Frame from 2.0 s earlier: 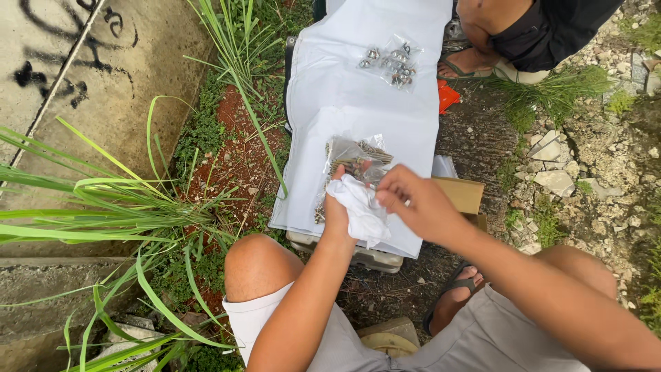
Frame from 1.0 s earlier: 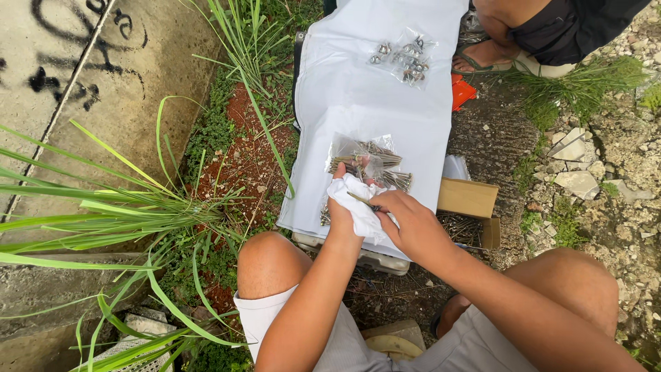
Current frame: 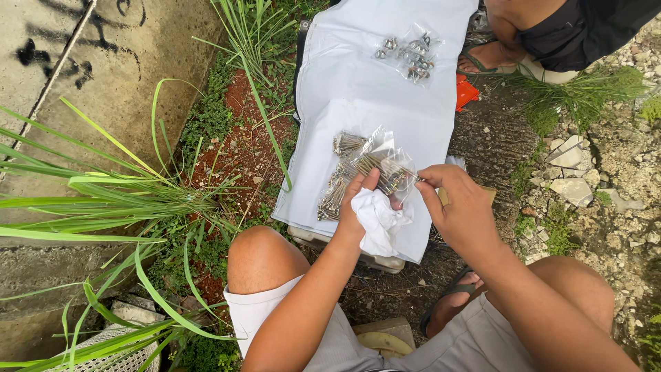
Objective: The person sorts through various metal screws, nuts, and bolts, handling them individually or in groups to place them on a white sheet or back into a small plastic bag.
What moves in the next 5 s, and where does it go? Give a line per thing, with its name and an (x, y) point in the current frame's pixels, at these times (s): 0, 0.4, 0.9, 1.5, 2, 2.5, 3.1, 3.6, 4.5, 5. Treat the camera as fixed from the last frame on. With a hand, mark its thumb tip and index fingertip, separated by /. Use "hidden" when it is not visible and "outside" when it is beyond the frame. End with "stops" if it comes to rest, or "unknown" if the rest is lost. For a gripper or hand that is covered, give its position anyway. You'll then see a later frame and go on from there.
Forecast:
white cloth rag: (376, 220) (381, 226) (386, 230) (391, 232) (392, 240) (392, 244) (390, 257) (397, 257) (388, 259) (327, 213)
clear plastic bag of long screws: (384, 169) (391, 174) (395, 176) (397, 177) (411, 187) (416, 190) (425, 199) (419, 203) (401, 186) (386, 183)
left hand: (377, 184)/(384, 188) (382, 188)/(386, 189) (381, 184)/(394, 215) (384, 194)/(402, 223) (396, 196)/(407, 185) (403, 203)/(409, 196) (423, 226)/(428, 213) (425, 223)/(425, 220) (405, 228)/(412, 210) (304, 173)/(325, 170)
right hand: (423, 188)/(424, 181) (422, 192)/(423, 179) (431, 187)/(428, 184) (431, 193)/(425, 181) (452, 170)/(440, 158) (449, 177)/(440, 179) (480, 166)/(446, 161) (428, 192)/(409, 178) (404, 198)/(397, 180) (391, 180)/(393, 177)

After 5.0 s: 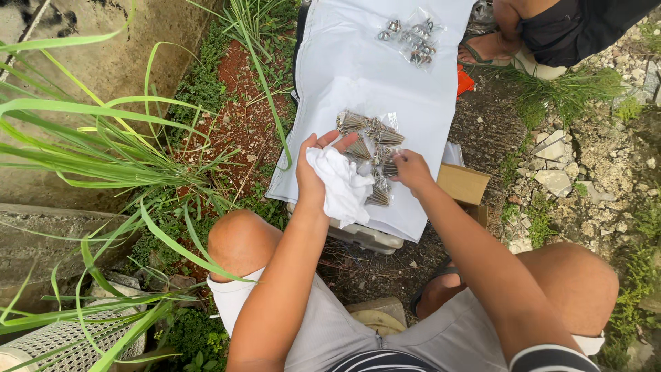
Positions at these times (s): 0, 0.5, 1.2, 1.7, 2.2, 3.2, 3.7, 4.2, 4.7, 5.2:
white cloth rag: (340, 184) (336, 178) (387, 164) (382, 169) (383, 169) (374, 173) (385, 165) (391, 159) (362, 150) (387, 153)
clear plastic bag of long screws: (386, 163) (371, 150) (392, 152) (414, 153) stops
long silver screw: hidden hidden hidden hidden hidden hidden (386, 152) (403, 162) (402, 152) (363, 138)
left hand: (318, 141)/(339, 139) (310, 138)/(327, 136) (399, 164)/(373, 147) (373, 136)/(371, 138) (372, 152)/(362, 143) (355, 159)/(349, 147) (379, 171)/(366, 138) (396, 158)/(391, 144) (352, 143)/(347, 131) (378, 146)/(379, 139)
right hand: (395, 159)/(396, 157) (374, 152)/(380, 136) (402, 168)/(388, 162) (453, 141)/(451, 150) (432, 216)/(428, 211) (457, 194)/(451, 192) (395, 164)/(391, 156) (410, 179)/(402, 168) (420, 167)/(413, 157) (391, 183)/(389, 170)

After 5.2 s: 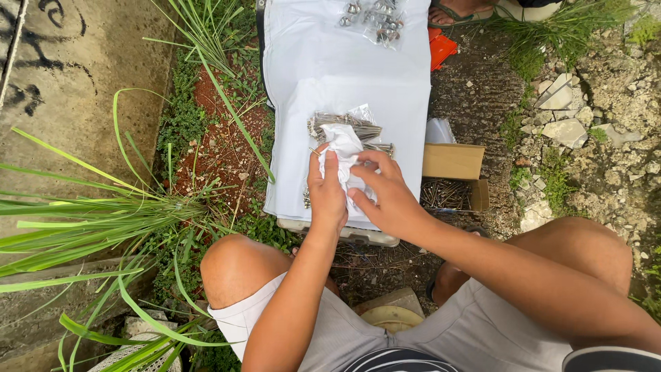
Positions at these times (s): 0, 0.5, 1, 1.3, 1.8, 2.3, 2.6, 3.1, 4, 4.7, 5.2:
white cloth rag: (345, 162) (358, 162) (349, 188) (348, 193) (325, 185) (322, 189) (323, 189) (329, 186) (373, 214) (374, 213) (364, 206)
long silver screw: (318, 151) (325, 146) (318, 167) (317, 173) (293, 172) (289, 175) (290, 174) (297, 172) hidden hidden hidden
small clear zip bag: hidden hidden hidden hidden (438, 131) (439, 128) (438, 132) (438, 134) (453, 162) (385, 163) (358, 150)
left hand: (335, 157)/(337, 148) (337, 157)/(345, 149) (331, 189)/(337, 182) (332, 194)/(340, 188) (308, 190)/(312, 183) (305, 192)/(309, 183) (305, 192)/(308, 183) (312, 188)/(315, 181) (387, 200)/(375, 161) (374, 183)/(377, 188) (355, 176)/(359, 180)
right hand: (353, 194)/(351, 180) (388, 143)/(387, 140) (441, 140)/(452, 142) (429, 147)/(455, 140) (455, 138)/(458, 141) (452, 132)/(451, 132) (449, 137)/(445, 134) (450, 147)/(440, 129) (455, 141)/(414, 130) (458, 168)/(445, 154) (435, 200)/(433, 193)

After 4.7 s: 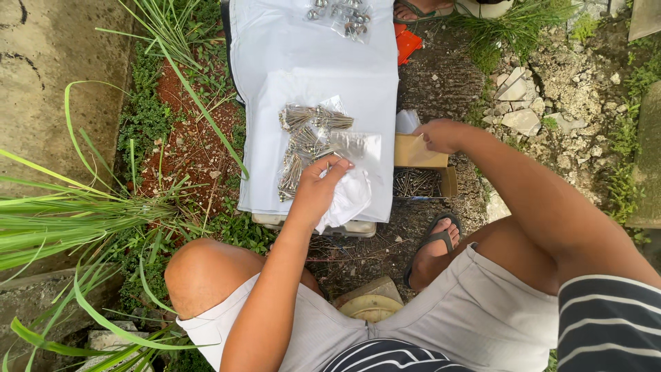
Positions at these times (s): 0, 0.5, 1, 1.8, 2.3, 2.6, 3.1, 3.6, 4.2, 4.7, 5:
white cloth rag: (348, 197) (338, 191) (339, 189) (366, 208) (347, 208) (314, 182) (330, 196) (345, 214) (355, 209) (358, 206) (354, 203)
long silver screw: hidden hidden hidden (377, 149) (380, 139) (382, 132) (385, 122) (401, 138) hidden hidden hidden
small clear zip bag: (356, 148) (329, 135) (325, 125) (353, 151) (363, 171) (379, 170) (383, 123) (379, 142) (337, 157) (334, 155) (328, 151)
left hand: (346, 167)/(350, 173) (327, 161)/(331, 165) (330, 157)/(341, 153) (366, 181)/(365, 178) (350, 185)/(355, 184) (300, 158)/(302, 152) (329, 173)/(334, 161) (350, 177)/(357, 176) (359, 188)/(359, 186) (357, 184)/(356, 181) (355, 189)/(355, 182)
right hand: (426, 153)/(414, 141) (407, 186)/(405, 180) (370, 164)/(361, 153) (357, 166)/(381, 177) (362, 158)/(358, 165) (384, 163)/(402, 158) (391, 124)/(373, 122) (394, 143)/(385, 150) (355, 179)/(356, 176) (345, 183)/(349, 182) (347, 177)/(351, 177)

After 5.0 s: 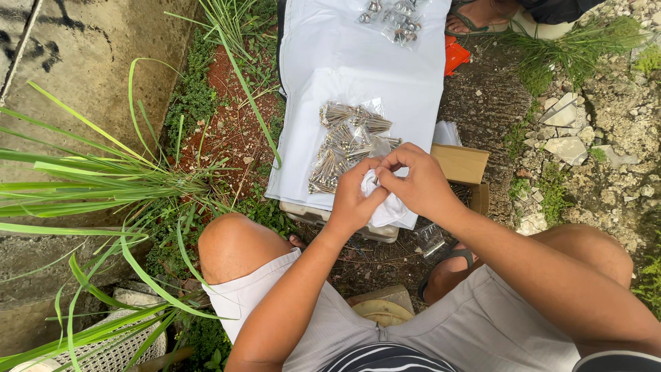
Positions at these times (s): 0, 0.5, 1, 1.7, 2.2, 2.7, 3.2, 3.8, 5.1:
white cloth rag: (385, 202) (380, 195) (376, 194) (382, 206) (372, 197) (373, 199) (379, 202) (378, 201) (391, 223)
long silver screw: hidden (383, 166) (415, 155) (415, 201) (435, 162) (415, 142) (400, 163) (410, 162) hidden
small clear zip bag: (367, 148) (375, 140) (386, 141) (390, 186) (377, 189) (387, 178) (400, 176) (401, 177) (428, 117)
left hand: (388, 188)/(389, 181) (369, 174)/(381, 149) (365, 170)/(381, 152) (392, 189)/(394, 174) (378, 172)/(381, 167) (375, 168)/(385, 167) (386, 179)/(394, 175) (384, 175)/(390, 172) (395, 192)/(397, 167)
right hand: (381, 175)/(384, 177) (399, 152)/(395, 158) (429, 136)/(428, 142) (412, 188)/(414, 190) (448, 140)/(442, 146) (424, 145)/(415, 151) (419, 164)/(408, 164) (425, 163)/(417, 164) (446, 123)/(430, 115)

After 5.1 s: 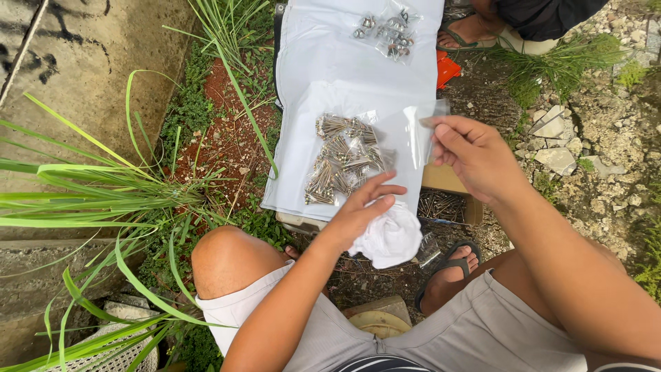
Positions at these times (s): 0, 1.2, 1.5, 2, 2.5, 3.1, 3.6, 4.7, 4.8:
white cloth rag: (388, 235) (377, 205) (374, 204) (383, 206) (383, 219) (385, 209) (386, 214) (348, 183) (349, 186)
long silver screw: hidden (390, 152) (388, 157) (381, 163) (377, 164) (373, 164) hidden hidden hidden
small clear zip bag: (423, 131) (372, 158) (369, 153) (368, 156) (371, 165) (380, 158) (384, 158) (337, 128) (340, 132)
left hand: (393, 205)/(394, 179) (364, 180)/(371, 163) (354, 176)/(359, 163) (370, 178)/(377, 168) (380, 178)/(389, 174) (370, 176)/(376, 166) (370, 174)/(384, 182) (316, 150)/(328, 164) (320, 152)/(334, 147)
right hand: (441, 137)/(426, 130) (414, 171)/(414, 160) (413, 173)/(413, 162) (391, 175)/(394, 171) (390, 186)/(385, 180) (394, 183)/(382, 167) (396, 181)/(379, 182) (394, 204)/(391, 204) (392, 211)/(392, 211)

